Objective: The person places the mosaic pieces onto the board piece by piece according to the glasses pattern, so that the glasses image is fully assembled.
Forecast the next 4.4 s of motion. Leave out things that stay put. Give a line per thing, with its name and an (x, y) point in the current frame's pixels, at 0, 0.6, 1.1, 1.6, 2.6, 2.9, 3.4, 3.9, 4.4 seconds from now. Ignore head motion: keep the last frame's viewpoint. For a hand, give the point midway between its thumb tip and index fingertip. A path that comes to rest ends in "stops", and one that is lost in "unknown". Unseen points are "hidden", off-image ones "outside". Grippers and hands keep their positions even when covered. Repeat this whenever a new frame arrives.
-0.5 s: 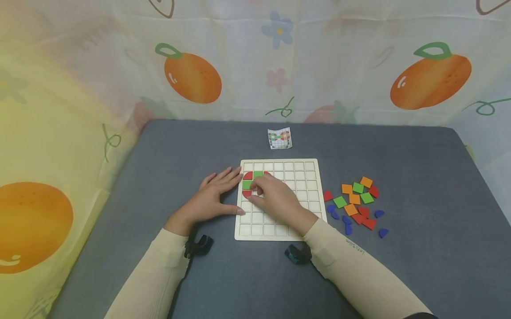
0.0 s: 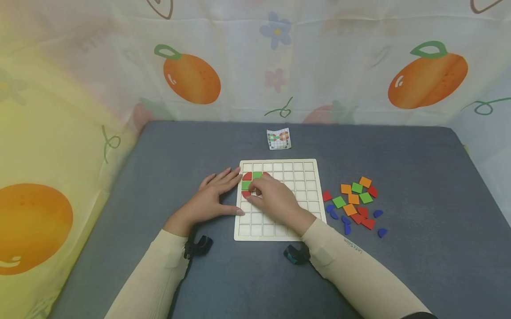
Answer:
green square tile: (357, 187) (357, 187) (357, 187) (357, 187) (357, 187) (356, 188) (357, 182) (347, 172) (320, 176)
right hand: (243, 195) (246, 188) (280, 172) (324, 162) (349, 178) (348, 186) (350, 181) (341, 172) (316, 177)

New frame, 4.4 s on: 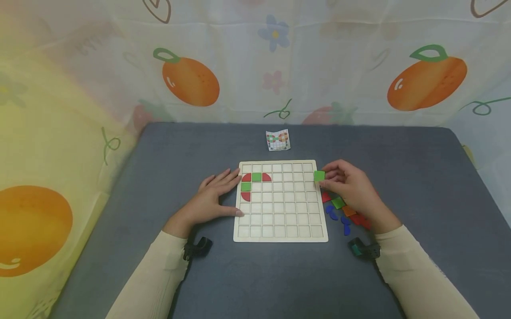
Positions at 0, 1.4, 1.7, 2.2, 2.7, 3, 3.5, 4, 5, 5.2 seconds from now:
green square tile: (319, 176) (268, 185) stops
right hand: (315, 178) (263, 185) (262, 186) (263, 181) (279, 170) (298, 166) (331, 160) (363, 160) (353, 197) (354, 194)

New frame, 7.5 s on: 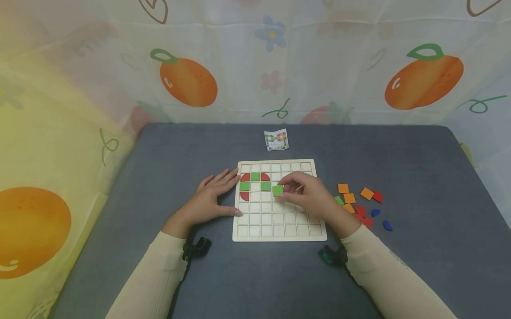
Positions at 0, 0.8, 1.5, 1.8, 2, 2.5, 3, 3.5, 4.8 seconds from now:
green square tile: (278, 191) (257, 196) stops
red quarter-circle tile: (325, 196) (325, 196) (325, 196) (325, 196) (325, 196) (325, 196) (325, 196) (324, 195) (327, 181)
right hand: (274, 192) (253, 197) (248, 193) (250, 188) (255, 183) (284, 174) (319, 167) (316, 188) (318, 180)

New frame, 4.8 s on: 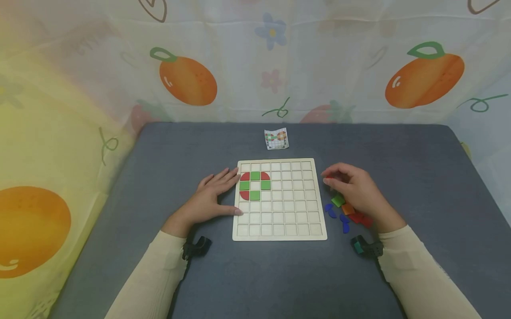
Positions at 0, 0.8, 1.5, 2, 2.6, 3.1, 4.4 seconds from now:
red quarter-circle tile: (327, 180) (303, 184) (272, 189) (267, 190) (264, 194) stops
right hand: (318, 179) (294, 188) (265, 193) (259, 193) (260, 187) (266, 178) (331, 181)

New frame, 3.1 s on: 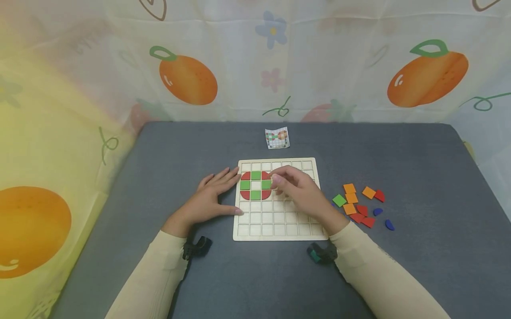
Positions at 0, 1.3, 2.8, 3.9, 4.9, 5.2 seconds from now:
green square tile: (339, 200) (339, 200) (334, 180) (287, 181) (277, 185) (277, 185)
right hand: (267, 177) (333, 180) (327, 181) (283, 183) (273, 178) (276, 176)

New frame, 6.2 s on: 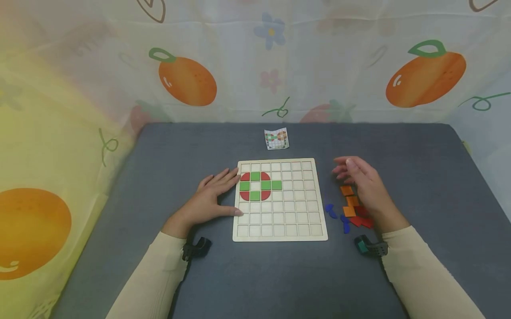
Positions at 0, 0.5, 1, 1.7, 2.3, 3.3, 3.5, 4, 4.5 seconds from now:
orange square tile: (347, 191) (347, 191) (347, 188) (338, 176) (315, 177) (287, 183) stops
right hand: (335, 161) (346, 171) (341, 189) (331, 176) (310, 178) (283, 185) (282, 184) (286, 178) (320, 164)

